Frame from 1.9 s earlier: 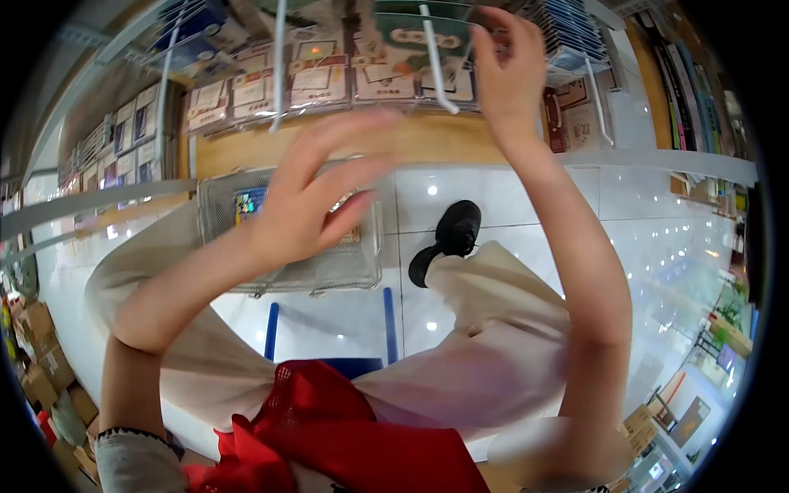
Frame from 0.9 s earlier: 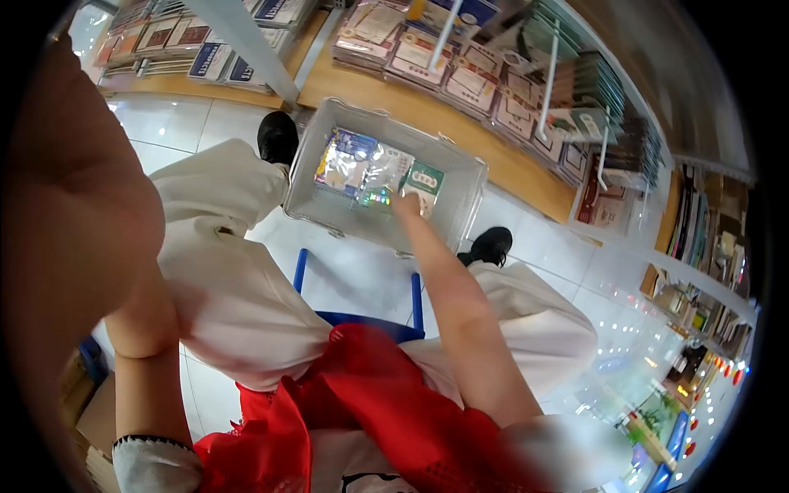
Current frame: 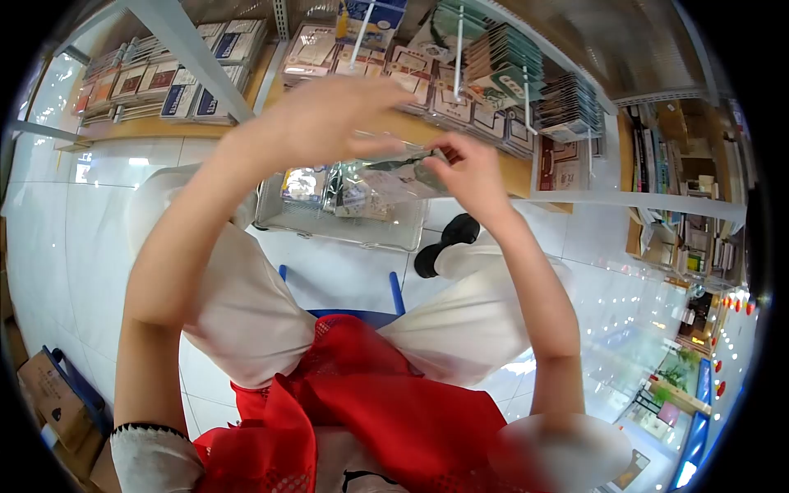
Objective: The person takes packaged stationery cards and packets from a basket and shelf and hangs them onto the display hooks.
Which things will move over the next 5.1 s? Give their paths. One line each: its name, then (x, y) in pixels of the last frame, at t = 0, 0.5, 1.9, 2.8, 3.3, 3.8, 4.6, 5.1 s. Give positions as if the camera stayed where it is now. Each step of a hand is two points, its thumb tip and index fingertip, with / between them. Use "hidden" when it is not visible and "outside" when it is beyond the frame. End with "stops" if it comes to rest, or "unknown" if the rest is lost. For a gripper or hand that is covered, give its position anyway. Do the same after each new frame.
pale green bookmark packet: (392, 176) (477, 141) (439, 123) (455, 29) (451, 37) stops
pale green bookmark packet with red lettering: hidden hidden hidden hidden hidden hidden (369, 188) (445, 85)
pale green bookmark packet with blue lettering: hidden hidden (355, 185) (355, 185) (355, 185) (352, 177) (396, 157) (555, 113)
left hand: (394, 129)/(402, 99) (480, 121)/(471, 121) (439, 77)/(440, 72) (459, 2)/outside (395, 68)/(399, 53) (334, 59)/(331, 54) (380, 48)/(381, 39) (424, 84)/(425, 77)
right hand: (430, 162)/(432, 151) (527, 129)/(512, 124) (469, 97)/(471, 106) (470, 33)/(466, 39) (410, 148)/(399, 151) (345, 198)/(373, 194) (414, 180)/(415, 168) (543, 133)/(544, 118)

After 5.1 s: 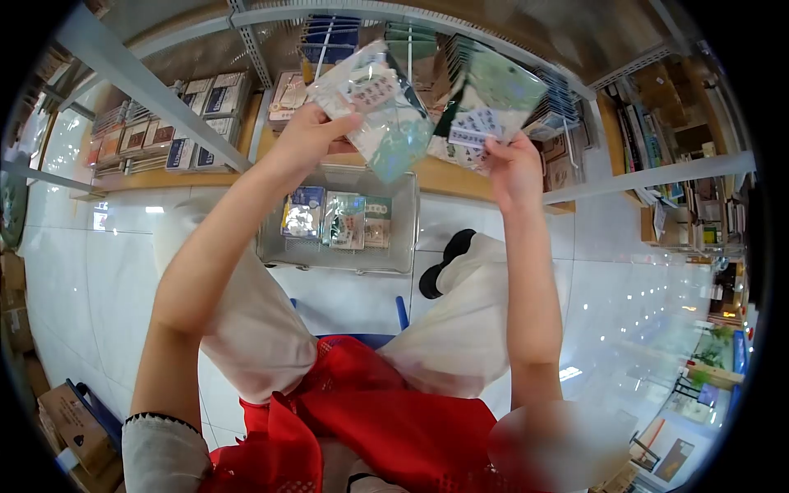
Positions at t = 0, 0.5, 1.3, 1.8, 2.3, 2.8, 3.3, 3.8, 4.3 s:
pale green bookmark packet with red lettering: (374, 111) (389, 104) (398, 170) (407, 132) (406, 96) (408, 56) (408, 74) stops
pale green bookmark packet with blue lettering: (489, 108) (421, 184) (443, 235) (421, 175) (412, 154) (400, 112) (424, 164) (415, 193) (400, 150)
left hand: (359, 114)/(365, 107) (365, 127)/(373, 121) (377, 157)/(378, 142) (381, 135)/(400, 113) (388, 78)/(394, 74) (390, 41)/(395, 38) (409, 137)/(405, 114) (406, 149)/(407, 145) (390, 116)/(391, 111)
right hand: (490, 132)/(490, 117) (424, 136)/(415, 130) (427, 180)/(426, 172) (424, 136)/(431, 126) (422, 95)/(426, 92) (421, 63)/(430, 53) (477, 141)/(473, 135) (435, 148)/(439, 135) (424, 128)/(429, 120)

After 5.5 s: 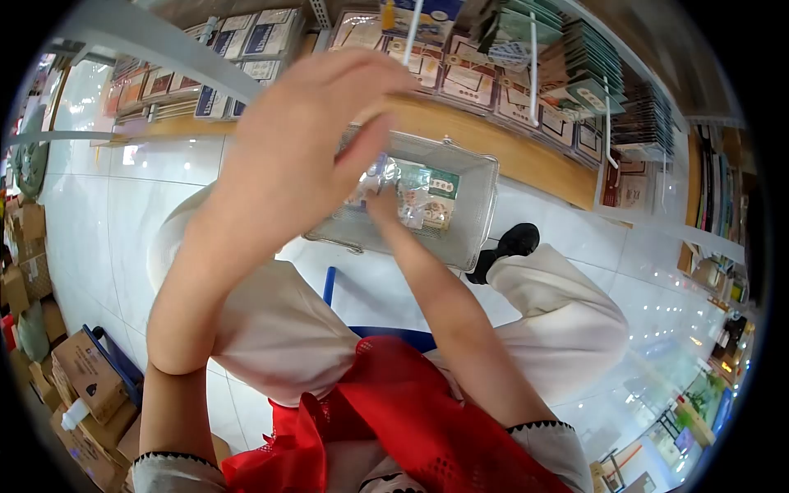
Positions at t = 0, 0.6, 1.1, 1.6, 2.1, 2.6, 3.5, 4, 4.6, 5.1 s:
blue bookmark packet with yellow tassel: hidden hidden (485, 151) (578, 149) (590, 158) (410, 125) outside stops
blue packet with white bookmark and yellow tassel: hidden hidden hidden (484, 207) outside (396, 38) (401, 109) (485, 75) (535, 202) (542, 123)
stack of blue bookmark packets: (370, 181) (366, 179) (418, 149) (503, 142) outside (332, 166) (414, 95) (472, 64) (516, 210) (493, 94)
left hand: (374, 111)/(403, 84) (317, 64)/(329, 42) outside/(452, 28) (533, 116)/(548, 125) outside (324, 165)/(356, 134) (418, 90)/(421, 73) (457, 31)/(471, 27) (543, 216)/(537, 206) (540, 108)/(521, 99)
right hand: (367, 190)/(389, 182) (351, 172)/(360, 172) (509, 169)/(494, 139) (614, 171)/(608, 159) (611, 182)/(622, 136) (435, 116)/(424, 99) (442, 56)/(444, 42) (512, 156)/(497, 130) (593, 188)/(588, 145) (598, 114)/(607, 94)

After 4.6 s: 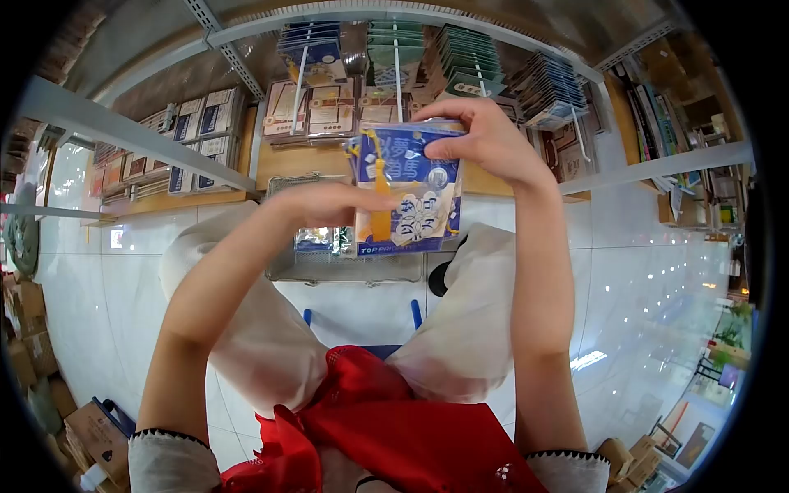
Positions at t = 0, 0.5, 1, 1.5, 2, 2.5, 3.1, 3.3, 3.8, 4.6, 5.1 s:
blue packet with white bookmark and yellow tassel: (407, 189) (400, 126) (419, 96) (338, 173) (312, 160) (313, 140) (306, 56) stops
blue packet with golden bookmark and yellow tassel: hidden hidden (330, 93) (207, 126) (250, 190) (253, 189) (279, 114) (308, 97) (401, 195) (394, 133) (353, 187)
stack of blue bookmark packets: (382, 197) (336, 120) (314, 97) (205, 146) (245, 188) (247, 188) (272, 120) (301, 99) (390, 219) (336, 125) (231, 114)
left hand: (393, 192)/(410, 191) (362, 115)/(365, 115) (293, 68)/(267, 48) (173, 84)/(194, 105) (273, 139)/(270, 139) (278, 148)/(278, 131) (255, 68)/(246, 62) (274, 72)/(259, 64) (377, 199)/(396, 197) (348, 103)/(345, 97) (203, 101)/(223, 77)
right hand: (430, 153)/(419, 124) (418, 97)/(430, 77) (449, 82)/(443, 74) (342, 145)/(328, 141) (308, 143)/(299, 138) (324, 122)/(314, 115) (339, 100)/(328, 97) (348, 120)/(351, 105) (386, 136)/(377, 123) (421, 116)/(427, 110) (371, 166)/(358, 150)

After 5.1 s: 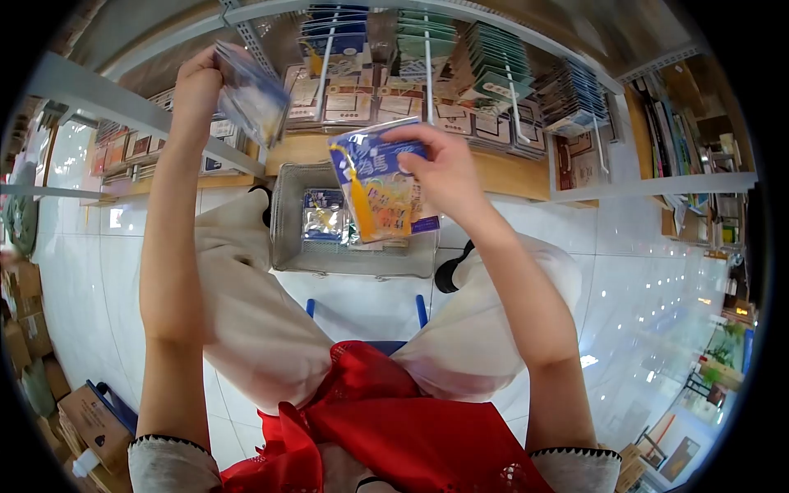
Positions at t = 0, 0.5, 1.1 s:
blue packet with golden bookmark and yellow tassel: (382, 182) (318, 157) (324, 51)
stack of blue bookmark packets: (251, 95) (247, 184) (267, 127)
left hand: (221, 78)/(245, 54) (275, 130)/(293, 116) (286, 68)/(291, 82)
right hand: (402, 162)/(389, 144) (342, 140)/(330, 120) (355, 68)/(355, 57)

